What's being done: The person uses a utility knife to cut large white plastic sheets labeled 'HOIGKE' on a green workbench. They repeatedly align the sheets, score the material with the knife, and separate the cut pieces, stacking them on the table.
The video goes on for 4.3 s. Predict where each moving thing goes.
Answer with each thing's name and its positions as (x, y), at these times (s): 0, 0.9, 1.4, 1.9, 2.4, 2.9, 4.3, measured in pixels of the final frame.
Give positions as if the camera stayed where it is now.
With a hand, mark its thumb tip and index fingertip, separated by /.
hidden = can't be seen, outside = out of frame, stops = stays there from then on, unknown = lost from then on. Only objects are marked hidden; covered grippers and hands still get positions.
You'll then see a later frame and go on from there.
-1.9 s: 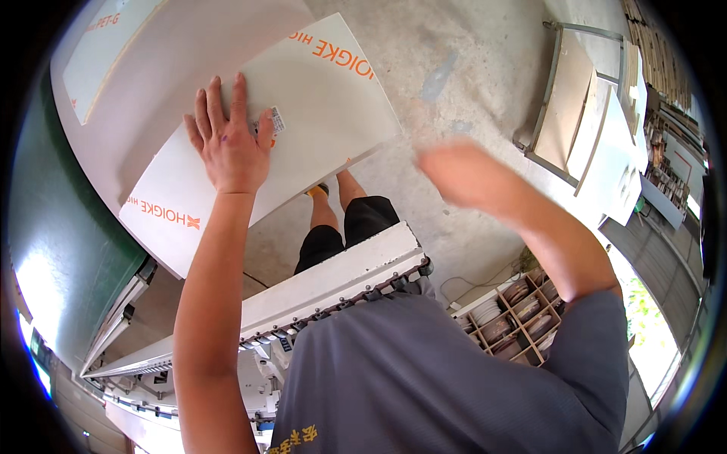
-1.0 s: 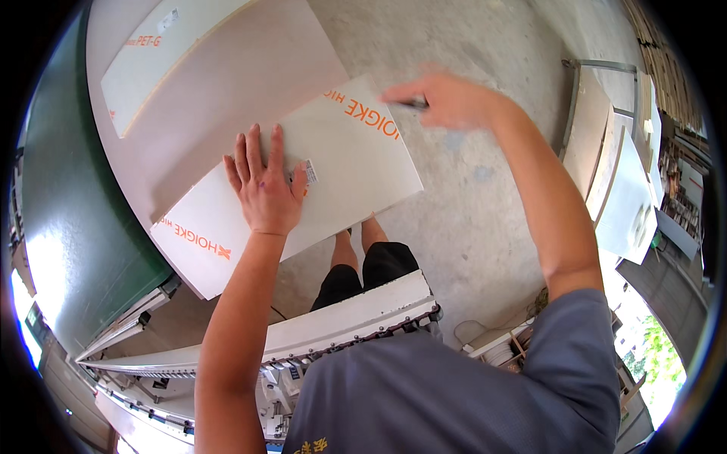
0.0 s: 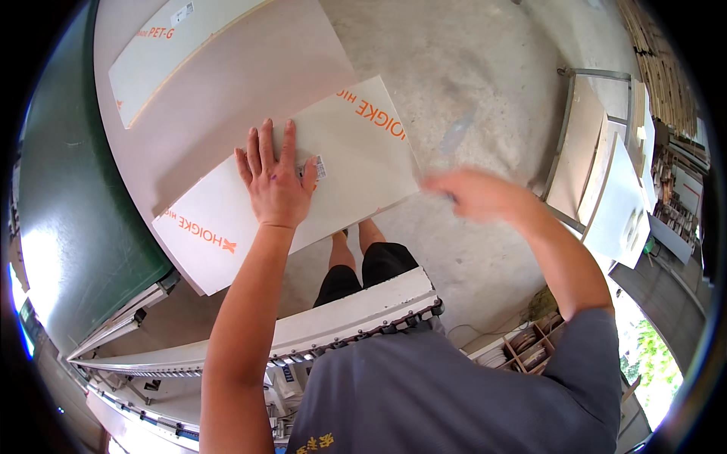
dark utility knife: (450, 196) (454, 146) (457, 261) (457, 231) (466, 205) (456, 136) (401, 80)
white HOIGKE panel with orange lettering: (296, 182) (296, 182) (304, 174) (253, 140) (254, 180) (283, 182) (302, 182)
left hand: (310, 160)/(290, 124) (304, 157)/(285, 122) (304, 152)/(283, 115) (237, 80)/(221, 79) (189, 256)/(191, 237) (268, 251)/(276, 253) (300, 172)/(290, 132)
right hand: (467, 204)/(430, 193) (463, 159)/(426, 136) (462, 247)/(441, 232) (454, 236)/(449, 202) (460, 197)/(450, 163) (452, 139)/(443, 98) (422, 83)/(398, 79)

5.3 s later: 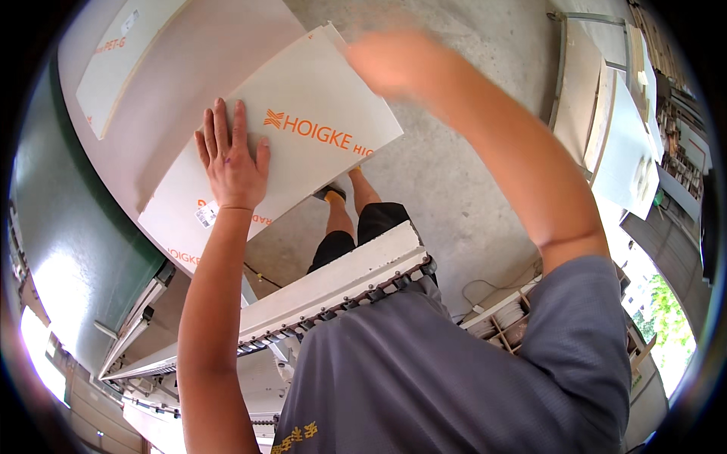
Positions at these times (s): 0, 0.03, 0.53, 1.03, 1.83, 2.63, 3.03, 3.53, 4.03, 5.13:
dark utility knife: (373, 31) (374, 31) (385, 35) (396, 65) (451, 167) (443, 130) (440, 122) outside outside (472, 277)
small narrow white board: (106, 330) (106, 330) (106, 330) (106, 330) (106, 330) (106, 330) (106, 330) (106, 330) (106, 330) (141, 329)
right hand: (375, 76)/(371, 76) (384, 93)/(377, 91) (400, 50)/(348, 27) (416, 89)/(369, 80) (460, 158)/(422, 154) (464, 141)/(421, 132) (455, 127)/(416, 129) outside outside (455, 281)/(454, 260)

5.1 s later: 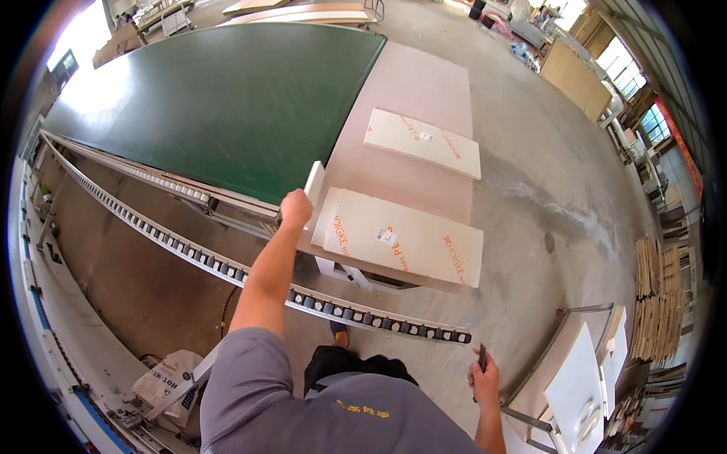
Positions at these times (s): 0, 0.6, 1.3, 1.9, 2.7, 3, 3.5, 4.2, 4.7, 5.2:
dark utility knife: (482, 363) (336, 421) outside outside outside outside outside outside (219, 420) (241, 406)
small narrow white board: (310, 193) outside hidden hidden hidden hidden hidden hidden outside hidden
left hand: (306, 202)/(303, 201) (275, 422)/(273, 418) outside outside outside outside outside outside outside outside
right hand: (473, 360)/(474, 352) (321, 426)/(310, 402) outside outside outside outside outside outside (210, 421)/(201, 411) (244, 412)/(242, 409)

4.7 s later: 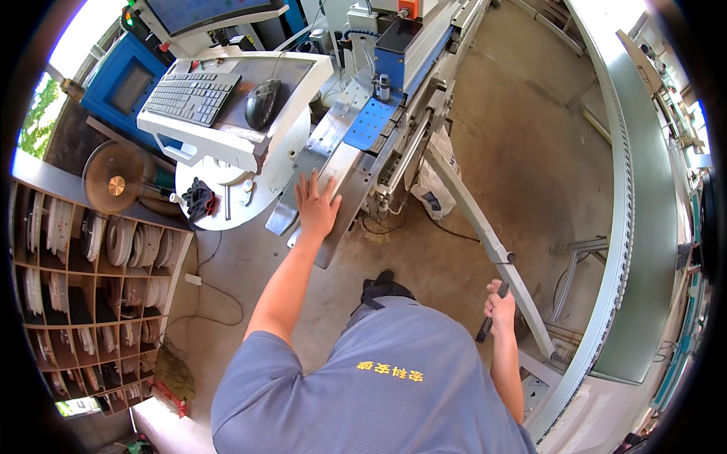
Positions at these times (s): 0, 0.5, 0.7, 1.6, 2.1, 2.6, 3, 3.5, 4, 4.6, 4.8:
dark utility knife: (493, 311) (495, 331) (485, 365) hidden hidden outside outside outside outside outside outside
white HOIGKE panel with orange lettering: (559, 429) (559, 429) (559, 429) (559, 429) (559, 429) (543, 428) (536, 424) (529, 417) stops
left hand: (340, 198)/(335, 177) (371, 138)/(365, 121) (371, 129)/(365, 114) (493, 341)/(498, 335) (563, 395)/(576, 389) (568, 391)/(581, 384) (556, 389)/(577, 386) (558, 392)/(578, 385) (559, 392)/(578, 383) (558, 397)/(576, 396) (549, 422)/(559, 423)
right hand: (491, 298)/(494, 282) (486, 330)/(487, 326) (478, 364)/(478, 362) (450, 430)/(435, 432) (413, 452)/(410, 448) outside outside outside outside outside outside

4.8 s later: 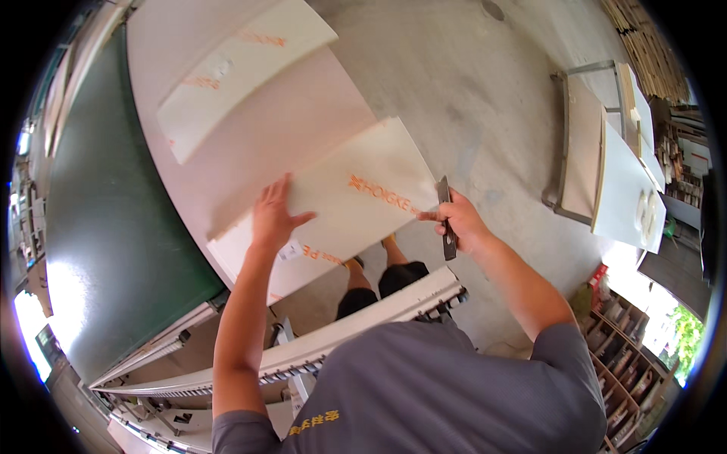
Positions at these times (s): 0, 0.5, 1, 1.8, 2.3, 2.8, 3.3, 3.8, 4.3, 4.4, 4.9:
dark utility knife: (446, 217) (482, 201) (488, 181) (416, 138) (449, 215) (424, 133) (437, 135) (451, 137) (424, 207) (416, 189) (341, 21)
white HOIGKE panel with orange lettering: (329, 207) (240, 181) (308, 223) (337, 210) (337, 210) (337, 210) (337, 210) (337, 210) (292, 232) (269, 223) (221, 78)
left hand: (305, 216)/(282, 177) (199, 190)/(205, 190) (299, 272)/(294, 259) (322, 236)/(309, 204) (321, 234)/(306, 202) (340, 232)/(322, 201) (341, 231)/(322, 199) (316, 244)/(284, 220) (213, 289)/(222, 287) (193, 276)/(206, 273) (173, 139)/(160, 143)
right hand: (442, 214)/(436, 184) (477, 202)/(475, 169) (483, 183)/(482, 150) (420, 148)/(392, 132) (463, 221)/(432, 219) (439, 139)/(415, 129) (452, 202)/(444, 199) (453, 154)/(446, 123) (418, 214)/(414, 186) (407, 187)/(405, 161) (332, 24)/(333, 12)

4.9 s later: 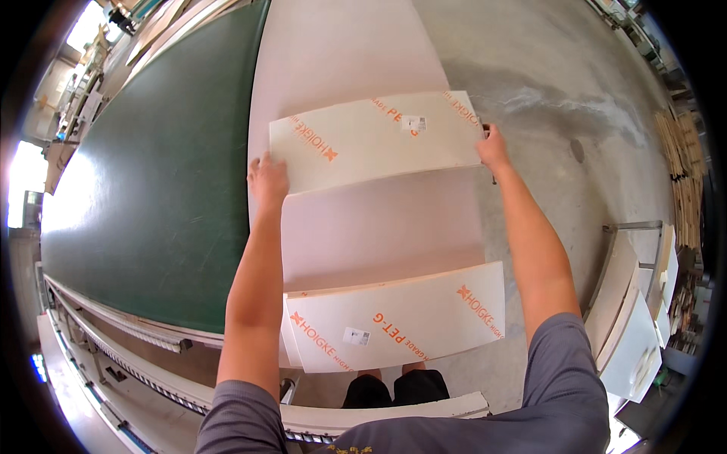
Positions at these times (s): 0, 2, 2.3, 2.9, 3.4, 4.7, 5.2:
dark utility knife: (488, 142) (510, 272) (509, 266) hidden hidden (499, 383) (523, 373)
white HOIGKE panel with orange lettering: (375, 140) (398, 207) stops
white HOIGKE panel with orange lettering: (395, 321) (395, 321) (395, 321) (395, 321) (395, 321) (405, 295) (321, 253)
right hand: (481, 141)/(483, 128) (526, 279)/(507, 275) (524, 276)/(505, 270) (519, 327)/(507, 320) (511, 341)/(503, 334) (499, 384)/(498, 360) (525, 369)/(530, 347)

